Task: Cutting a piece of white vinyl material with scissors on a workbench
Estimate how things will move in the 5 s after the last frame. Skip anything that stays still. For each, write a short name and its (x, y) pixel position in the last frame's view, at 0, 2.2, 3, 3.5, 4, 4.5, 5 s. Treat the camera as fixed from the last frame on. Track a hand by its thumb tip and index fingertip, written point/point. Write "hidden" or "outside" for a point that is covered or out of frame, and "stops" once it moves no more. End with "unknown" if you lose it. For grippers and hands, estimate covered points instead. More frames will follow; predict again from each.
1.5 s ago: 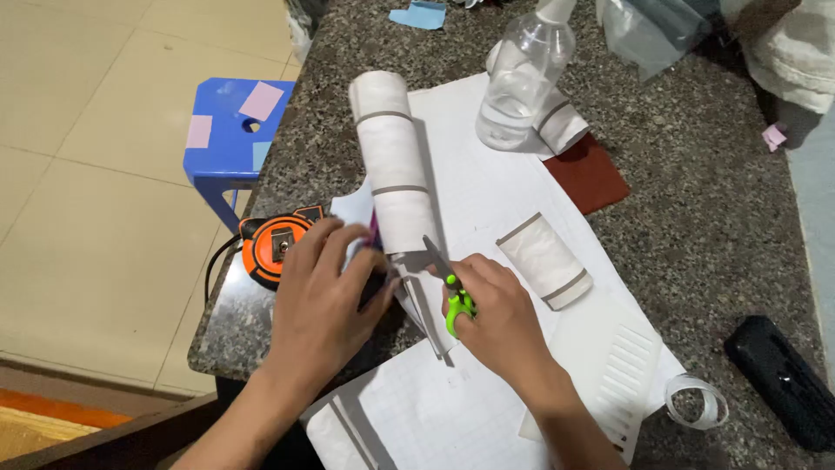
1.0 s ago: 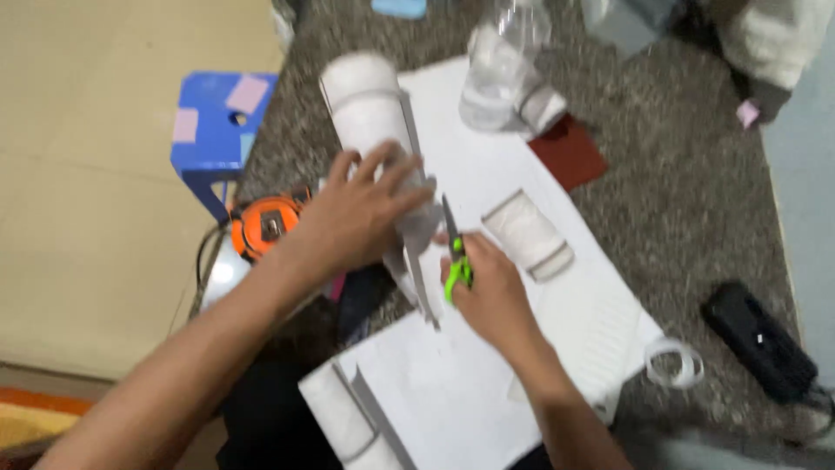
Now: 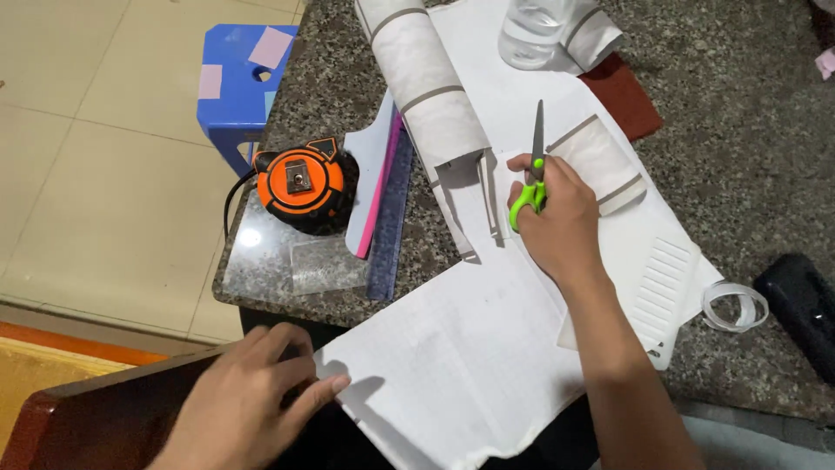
green-handled scissors: (536, 170) outside outside (802, 22) (763, 106) (789, 129) (701, 206)
large white vinyl sheet: (522, 268) (528, 217) (615, 171) (627, 155) (631, 131) (639, 189) (632, 172)
small rectangular vinyl piece: hidden (602, 41) (745, 32) (741, 52) (731, 135) (739, 157) (613, 233)
left hand: (342, 386)/(314, 384) (349, 300)/(341, 326) (390, 253)/(385, 256) (400, 246)/(391, 242) (425, 269)/(421, 209) (415, 283)/(423, 263) (412, 267)/(417, 258)
right hand: (525, 189)/(514, 169) (627, 46)/(630, 37) (758, 22)/(764, 34) (760, 63)/(759, 44) (696, 120)/(689, 116) (759, 156)/(757, 154) (667, 211)/(673, 211)

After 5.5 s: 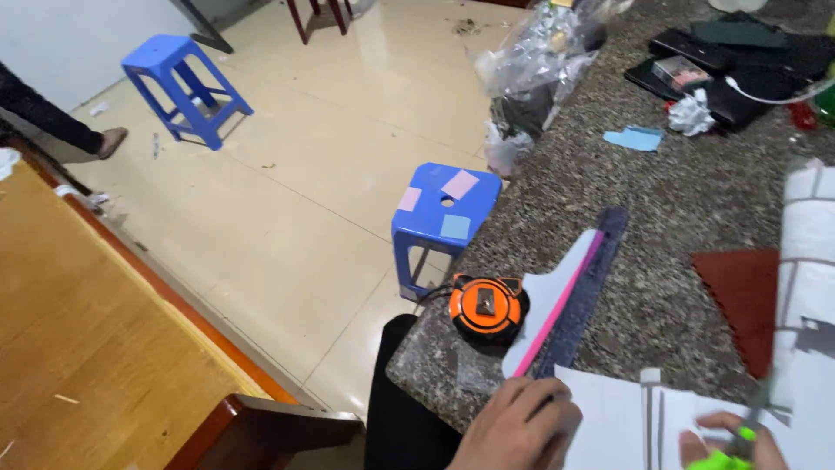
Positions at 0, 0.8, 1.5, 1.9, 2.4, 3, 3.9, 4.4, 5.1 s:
green-handled scissors: (744, 437) (619, 429) (617, 437) (604, 446) (588, 455) (591, 454) (586, 447) (587, 443) outside
large white vinyl sheet: (789, 437) outside outside outside outside outside outside outside outside
small rectangular vinyl piece: (651, 415) (595, 421) (596, 416) (601, 414) (599, 416) (603, 416) (596, 415) (596, 414) (606, 417)
left hand: (565, 425)/(575, 408) (562, 430)/(578, 402) (570, 441)/(576, 392) (565, 437)/(579, 388) (580, 431)/(573, 414) (573, 436)/(586, 395) (564, 443)/(585, 399) (564, 440)/(587, 398) (569, 433)/(584, 385)
right hand: (686, 429)/(698, 424) (615, 448)/(620, 416) (607, 437)/(621, 402) (591, 442)/(622, 405) outside/(624, 411) outside/(631, 411) outside/(625, 407) outside/(628, 398) outside/(623, 463)

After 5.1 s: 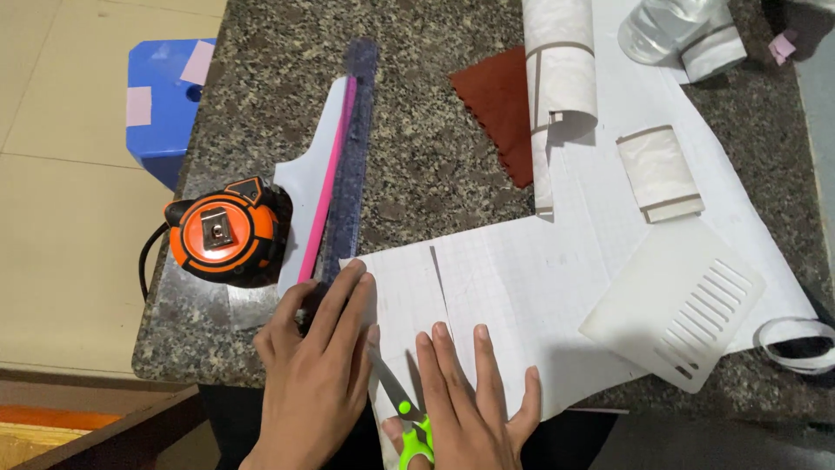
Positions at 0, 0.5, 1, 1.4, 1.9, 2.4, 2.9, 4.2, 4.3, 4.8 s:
green-handled scissors: (406, 410) (414, 421) outside outside (634, 427) (498, 450) (519, 432) outside outside outside
large white vinyl sheet: (584, 242) (586, 246) (593, 243) (592, 253) (591, 252) (578, 257) (583, 261) (675, 304) (670, 305) (636, 321)
small rectangular vinyl piece: (398, 300) (398, 299) (410, 291) (415, 302) (398, 286) (463, 250) (441, 258) (559, 360) (552, 355) (437, 255)
left hand: (368, 334)/(367, 279) (368, 336)/(371, 282) (387, 305)/(370, 240) (366, 257)/(395, 207) (350, 238)/(371, 205) (435, 206)/(427, 191) (406, 289)/(411, 243) (543, 351)/(552, 330) (527, 344)/(541, 327) (438, 295)/(407, 311)
right hand: (386, 413)/(422, 337) (397, 422)/(423, 352) (426, 430)/(410, 435) (472, 460)/(437, 460) (581, 398)/(592, 392) (498, 457)/(484, 384) (510, 447)/(490, 412) outside/(642, 460) (636, 468)/(639, 461) outside

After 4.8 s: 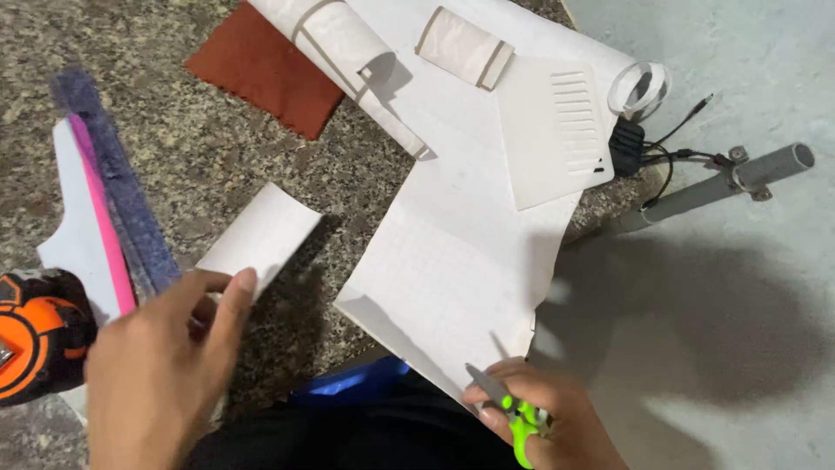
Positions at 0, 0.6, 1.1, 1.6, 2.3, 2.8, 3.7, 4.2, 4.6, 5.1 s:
green-handled scissors: (510, 406) (521, 412) (517, 437) (470, 468) (470, 411) (470, 407) stops
large white vinyl sheet: (470, 202) (484, 208) (486, 212) (493, 215) stops
left hand: (256, 282)/(246, 311) (430, 354)/(438, 403) (457, 360)/(453, 388) (471, 361)/(456, 395) (469, 366)/(458, 385) (472, 362)/(464, 393) stops
right hand: (484, 410)/(473, 402) (526, 408)/(498, 384) (479, 455)/(481, 445) outside (462, 426)/(430, 429) (463, 416)/(440, 425) (470, 419)/(440, 412) stops

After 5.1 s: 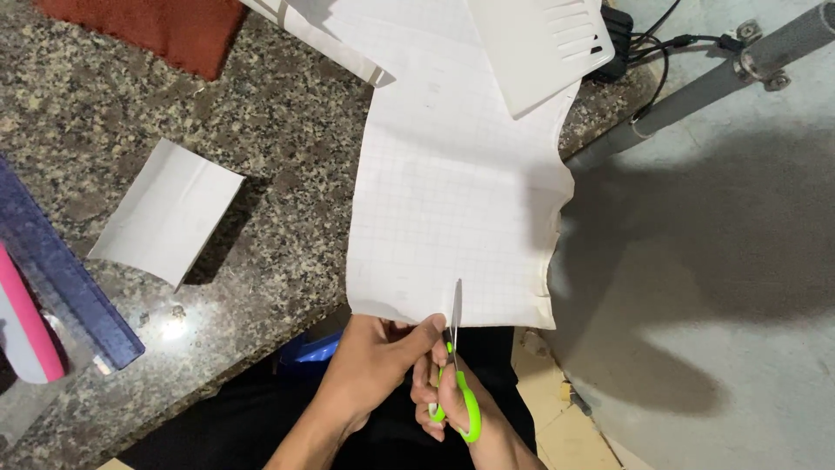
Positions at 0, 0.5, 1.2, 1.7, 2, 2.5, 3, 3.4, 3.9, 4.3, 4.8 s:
left hand: (443, 318)/(438, 354) (444, 317)/(439, 355) (449, 317)/(441, 355) (447, 316)/(444, 356) (449, 316)/(443, 356) (447, 316)/(442, 340) (445, 317)/(443, 319) (445, 317)/(445, 312) (445, 318)/(445, 313) (443, 319)/(445, 317) (444, 318)/(445, 339)

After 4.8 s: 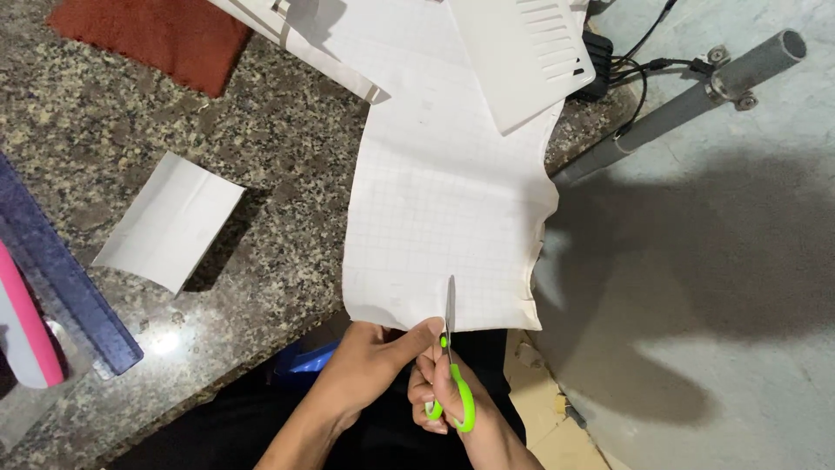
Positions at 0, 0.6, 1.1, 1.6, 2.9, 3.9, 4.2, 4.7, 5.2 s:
left hand: (437, 323)/(437, 344) (437, 325)/(438, 335) (434, 311)/(435, 294) (435, 315)/(434, 329) (433, 316)/(433, 319) (434, 316)/(431, 323) (435, 318)/(434, 317) (436, 316)/(437, 322) (436, 315)/(434, 316)
right hand: (447, 366)/(418, 368) (453, 356)/(427, 375) (448, 358)/(432, 372) (462, 363)/(426, 375) (451, 351)/(419, 365) (435, 331)/(429, 372) (445, 337)/(429, 369) (443, 325)/(423, 366) (441, 339)/(417, 363)

